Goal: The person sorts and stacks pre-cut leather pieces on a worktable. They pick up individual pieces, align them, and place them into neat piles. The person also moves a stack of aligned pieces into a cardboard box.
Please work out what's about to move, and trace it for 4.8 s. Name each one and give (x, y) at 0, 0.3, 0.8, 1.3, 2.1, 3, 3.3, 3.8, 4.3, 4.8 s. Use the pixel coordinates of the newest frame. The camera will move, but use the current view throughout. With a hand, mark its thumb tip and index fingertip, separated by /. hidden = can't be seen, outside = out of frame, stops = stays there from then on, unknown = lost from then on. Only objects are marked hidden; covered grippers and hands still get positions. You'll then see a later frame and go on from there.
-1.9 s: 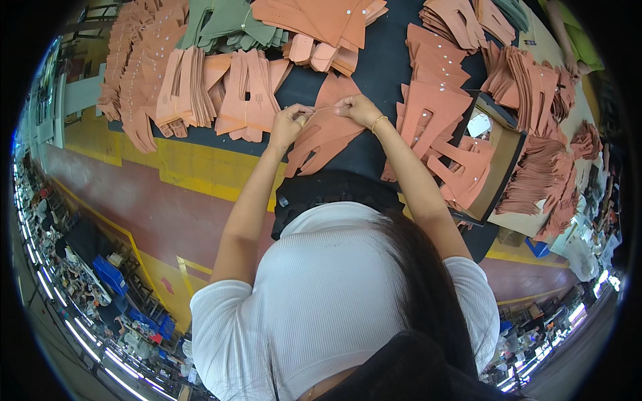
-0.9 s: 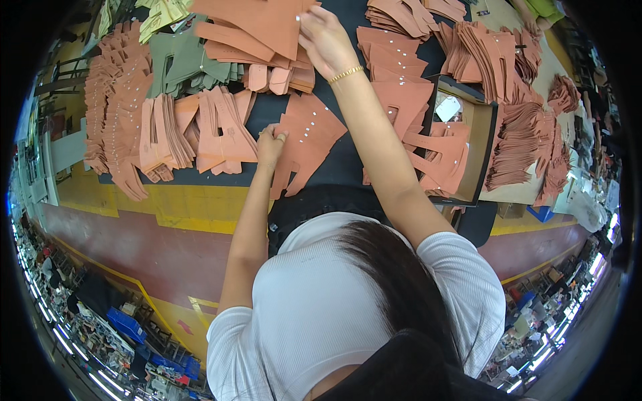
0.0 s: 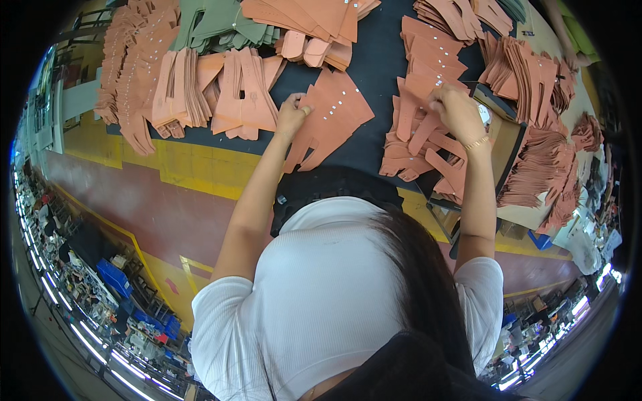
salmon slotted leather piece: (423, 108) (337, 114) (336, 117) outside hidden hidden hidden hidden hidden hidden
salmon slotted leather piece: hidden (431, 103) (431, 103) (429, 104) (426, 105) (421, 90) (374, 122) (325, 123) (335, 128) outside
right hand: (432, 104)/(432, 99) (359, 95)/(360, 91) (352, 105)/(355, 101) outside (436, 95)/(437, 80) (450, 90)/(450, 80) (393, 117)/(392, 108) (338, 115)/(342, 108) (356, 130)/(361, 125) outside

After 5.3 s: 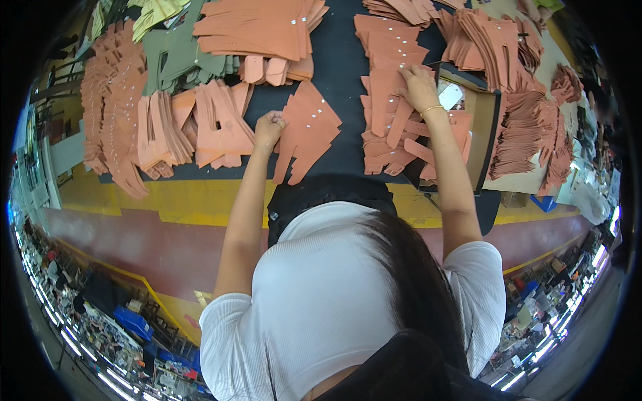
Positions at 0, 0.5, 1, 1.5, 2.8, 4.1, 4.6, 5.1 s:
salmon slotted leather piece: (395, 98) (391, 100) (305, 110) (304, 120) hidden hidden hidden hidden
salmon slotted leather piece: hidden hidden (400, 91) (400, 91) (397, 90) (305, 138) (302, 140) (239, 19)
left hand: (286, 120)/(286, 117) (292, 121)/(290, 115) (291, 120)/(287, 117) (296, 120)/(294, 118) (298, 122)/(296, 121) (294, 118)/(296, 115) (285, 107)/(293, 113) (291, 112)/(294, 115)
right hand: (400, 88)/(402, 70) (399, 96)/(398, 88) (318, 98)/(319, 89) (316, 116)/(320, 111) (401, 75)/(399, 63) (321, 127)/(322, 121) (312, 138)/(313, 129) (284, 11)/outside

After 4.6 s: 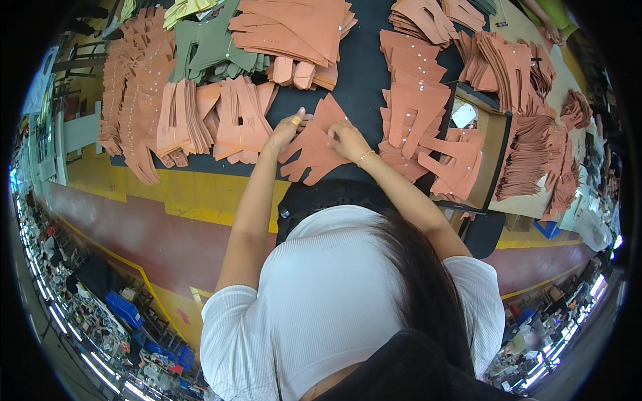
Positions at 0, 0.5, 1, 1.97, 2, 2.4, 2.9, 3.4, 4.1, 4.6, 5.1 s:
salmon slotted leather piece: (319, 145) (279, 19) hidden hidden hidden hidden hidden hidden hidden hidden hidden
salmon slotted leather piece: (416, 108) (415, 110) (413, 112) (345, 147) (337, 148) (332, 139) (331, 139) (250, 167) (322, 135) (289, 6) hidden
salmon slotted leather piece: hidden hidden hidden hidden hidden (408, 106) (406, 121) (328, 135) (329, 151) (292, 24) hidden
left hand: (306, 111)/(312, 119) (311, 117)/(313, 121) (316, 122)/(315, 122) (304, 110)/(312, 122) (300, 107)/(312, 121) (313, 111)/(313, 120) (311, 132)/(308, 126) (238, 160)/(236, 144) (292, 109)/(294, 108) (250, 85)/(272, 85) (267, 54)/(287, 62)
right hand: (330, 145)/(331, 136) (321, 18)/(334, 9) (416, 92)/(421, 87) (358, 130)/(361, 122) (350, 130)/(352, 122) (409, 93)/(413, 80) (415, 108)/(414, 105) (345, 124)/(350, 122) (334, 139)/(336, 130) (321, 23)/(334, 19) (319, 21)/(326, 27)

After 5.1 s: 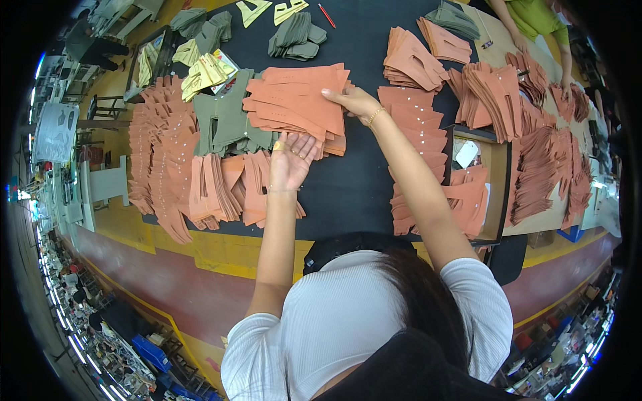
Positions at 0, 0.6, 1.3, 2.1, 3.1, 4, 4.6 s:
stack of salmon leather pieces: (298, 101) (297, 101) (332, 122) (337, 201) (341, 198) (332, 198) (334, 197)
left hand: (280, 130)/(299, 133) (275, 123)/(301, 129) (332, 154)/(325, 134) (340, 199)/(323, 178) (334, 193)/(323, 172) (328, 189)/(315, 176) (331, 186)/(318, 173)
right hand: (321, 94)/(328, 94) (309, 112)/(326, 95) (355, 142)/(349, 118) (346, 179)/(348, 154) (349, 197)/(355, 169) (344, 194)/(346, 170) (336, 198)/(342, 172)

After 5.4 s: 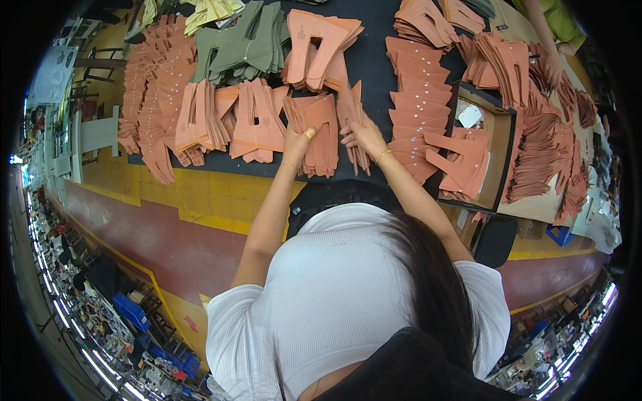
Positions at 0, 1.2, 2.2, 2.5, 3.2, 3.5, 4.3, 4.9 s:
stack of salmon leather pieces: (321, 133) (329, 134) (329, 136) (329, 130) (317, 141) (317, 168) (305, 120) (331, 129)
left hand: (318, 125)/(313, 116) (332, 136)/(321, 117) (334, 145)/(327, 122) (338, 138)/(316, 107) (296, 152)/(328, 139) (289, 136)/(337, 146) (307, 142)/(287, 115) (311, 154)/(311, 116)
right hand: (349, 125)/(349, 111) (336, 130)/(342, 113) (334, 139)/(345, 116) (335, 132)/(342, 127) (345, 147)/(342, 85) (343, 177)/(313, 144) (323, 127)/(318, 109) (462, 100)/(464, 100)

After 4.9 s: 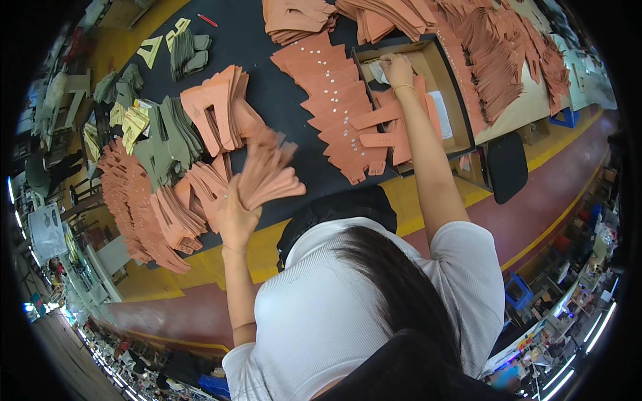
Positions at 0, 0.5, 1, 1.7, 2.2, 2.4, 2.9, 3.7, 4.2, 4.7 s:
stack of salmon leather pieces: (263, 175) (276, 189) (291, 202) (271, 185) (209, 173) (188, 172) (234, 165) (210, 159) (225, 85) (203, 113)
yellow rubber band: hidden hidden (294, 155) (282, 174) (273, 190) (281, 148) (316, 182) (232, 167) (210, 98) hidden
left hand: (259, 205)/(240, 177) (251, 205)/(257, 184) (268, 209)/(280, 197) (249, 202)/(235, 180) (210, 181)/(188, 175) (226, 180)/(185, 186) (216, 178)/(218, 178) (209, 172)/(206, 149) (240, 177)/(248, 170) (238, 180)/(238, 173)
right hand: (378, 60)/(381, 59) (392, 64)/(396, 59) (298, 146)/(287, 137) (304, 213)/(277, 150) (312, 187)/(308, 199) (315, 123)/(294, 102) (302, 217)/(287, 127) (275, 157)/(261, 161) (234, 114)/(239, 72) (224, 143)/(216, 122)

